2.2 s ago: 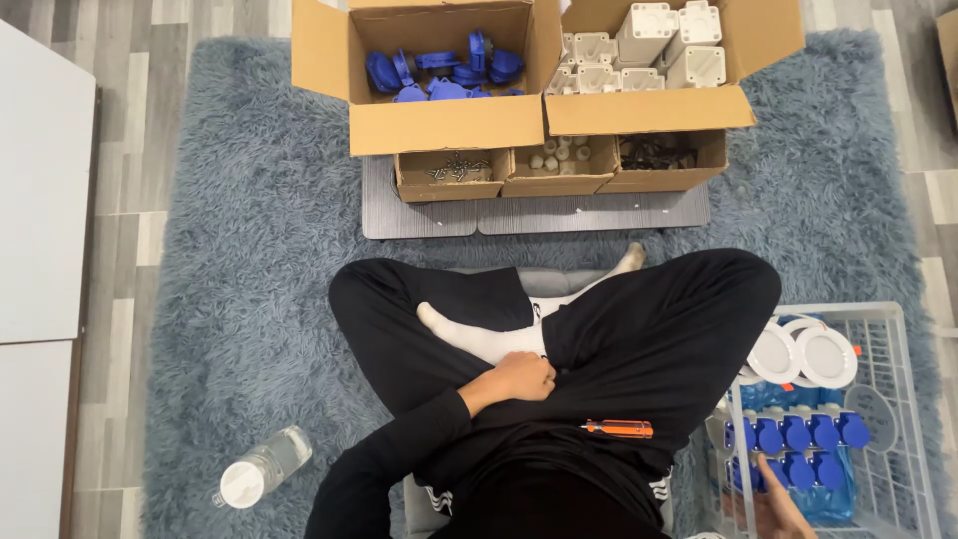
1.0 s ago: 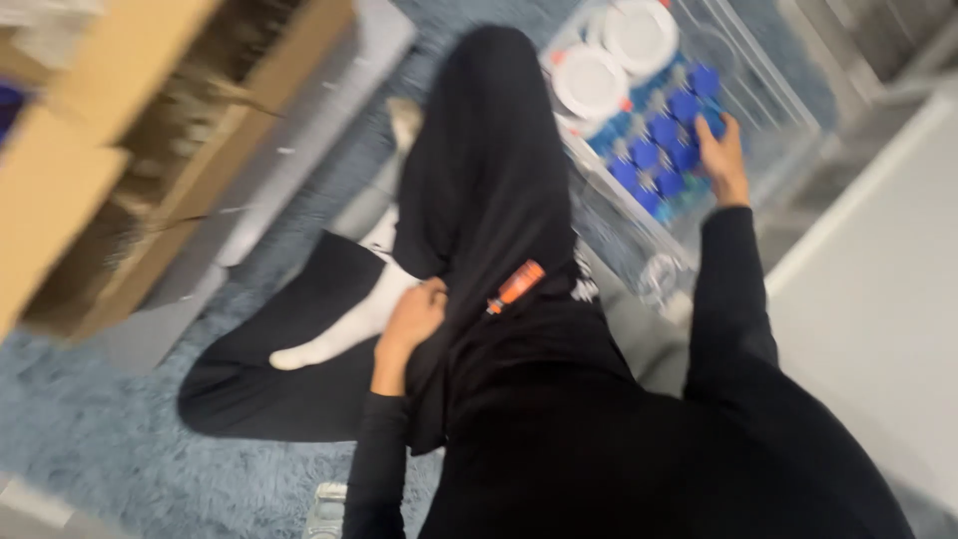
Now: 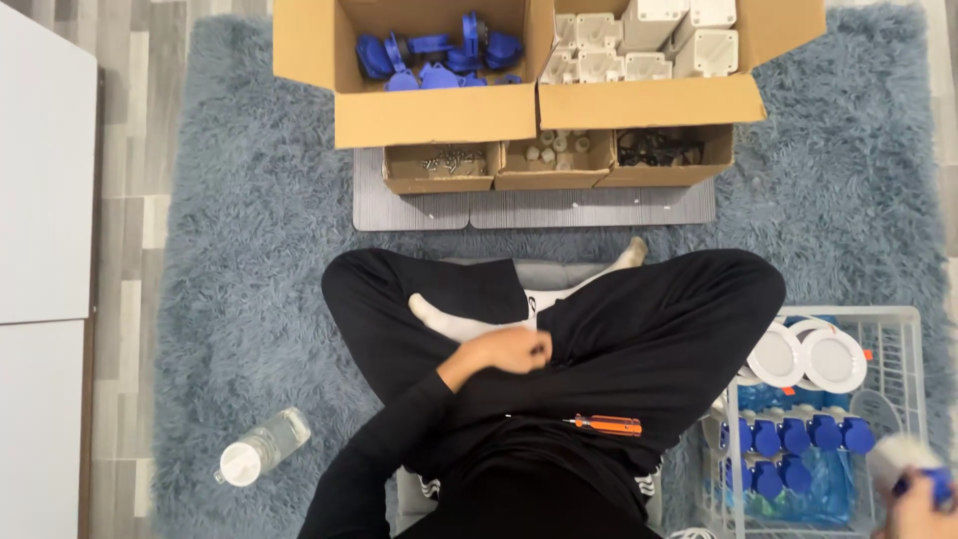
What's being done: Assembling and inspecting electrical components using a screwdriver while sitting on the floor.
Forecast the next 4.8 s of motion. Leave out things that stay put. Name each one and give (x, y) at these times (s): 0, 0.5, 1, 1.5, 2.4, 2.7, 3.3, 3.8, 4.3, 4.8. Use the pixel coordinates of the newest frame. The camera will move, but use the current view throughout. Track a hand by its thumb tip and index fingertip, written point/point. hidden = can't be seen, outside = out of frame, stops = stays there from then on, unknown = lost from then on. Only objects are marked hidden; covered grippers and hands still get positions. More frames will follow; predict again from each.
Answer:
white socket box with blue lid: (913, 469) (601, 233) (526, 208) (520, 213) (523, 210) (522, 212) (521, 210) (523, 213) (524, 213) (534, 219)
left hand: (539, 359)/(541, 361) (571, 253)/(574, 210) (518, 211)/(530, 195) (531, 208)/(512, 204) (518, 209)/(523, 188) (521, 209)/(521, 195) (520, 210)/(518, 195) (512, 212)/(522, 198) (528, 206)/(523, 196) (571, 162)/(558, 163)
right hand: (923, 464)/outside (579, 267)/(611, 209) (518, 231)/(532, 186) (507, 233)/(519, 189) stops

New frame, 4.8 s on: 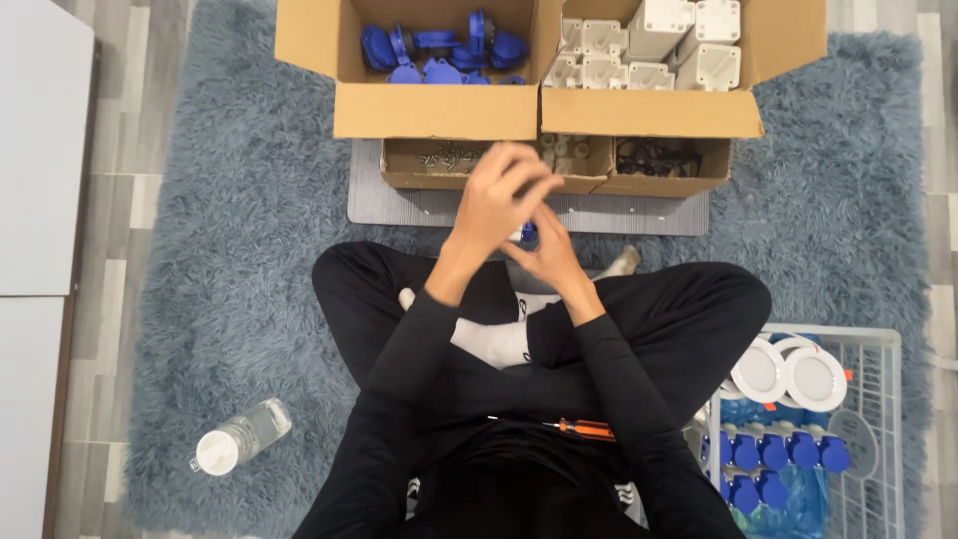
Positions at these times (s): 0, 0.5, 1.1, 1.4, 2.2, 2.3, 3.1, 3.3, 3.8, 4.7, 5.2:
white socket box with blue lid: (522, 231) (505, 213) stops
orange-handled screwdriver: (570, 427) (569, 425) (571, 406) (570, 320) (619, 254) (619, 254) (616, 245) stops
left hand: (560, 177)/(547, 178) (532, 427)/(531, 422) (544, 402)/(542, 395) (535, 323)/(534, 311) (515, 230)/(515, 206) (516, 231)/(515, 208) (515, 230)/(514, 207) (515, 232)/(514, 208) (507, 234)/(515, 195) stops
right hand: (496, 244)/(514, 206) (492, 242)/(520, 186) (571, 353)/(567, 333) (588, 333)/(585, 309) (660, 255)/(652, 248) (658, 255)/(651, 246) (658, 241)/(648, 233) (655, 236)/(641, 241) (640, 239)/(625, 246) (637, 234)/(624, 235) (637, 245)/(635, 236)

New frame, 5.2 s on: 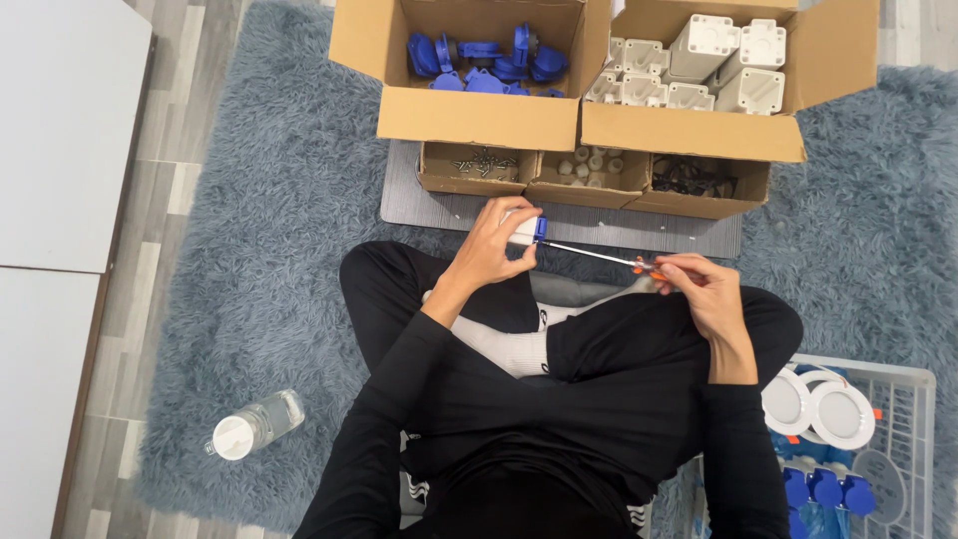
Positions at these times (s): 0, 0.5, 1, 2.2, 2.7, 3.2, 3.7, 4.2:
orange-handled screwdriver: (639, 265) (638, 264) (642, 257) (656, 256) (659, 251) (653, 250) (642, 259) (638, 263)
left hand: (534, 246)/(540, 211) (534, 245)/(539, 209) (535, 245)/(540, 210) (540, 218)/(549, 215) (521, 221)/(520, 208) (532, 243)/(540, 204) (528, 244)/(540, 234) (542, 241)/(538, 237)
right hand: (662, 266)/(660, 257) (658, 261)/(647, 254) (663, 267)/(669, 252) (689, 263)/(686, 252) (691, 264)/(690, 247) (698, 257)/(689, 244) (686, 260)/(676, 252) (679, 263)/(670, 255)

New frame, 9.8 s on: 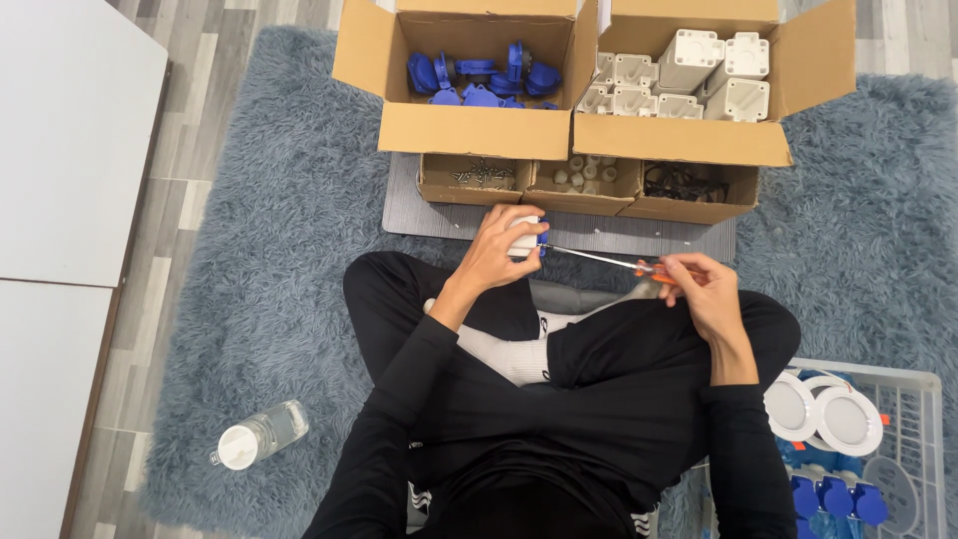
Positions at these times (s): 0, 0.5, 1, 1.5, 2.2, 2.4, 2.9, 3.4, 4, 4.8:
left hand: (540, 251)/(547, 232) (539, 250)/(547, 231) (540, 249)/(548, 229) (542, 246)/(550, 228) (531, 222)/(539, 219) (496, 189)/(501, 188) (535, 246)/(532, 209) (541, 250)/(545, 211) (545, 252)/(542, 236) (541, 245)/(541, 237)
right hand: (669, 261)/(664, 254) (668, 264)/(663, 258) (668, 262)/(663, 256) (670, 268)/(673, 255) (687, 267)/(687, 257) (687, 266)/(686, 255) (679, 265)/(676, 247) (686, 259)/(676, 247) (684, 263)/(674, 254) (668, 269)/(664, 254)

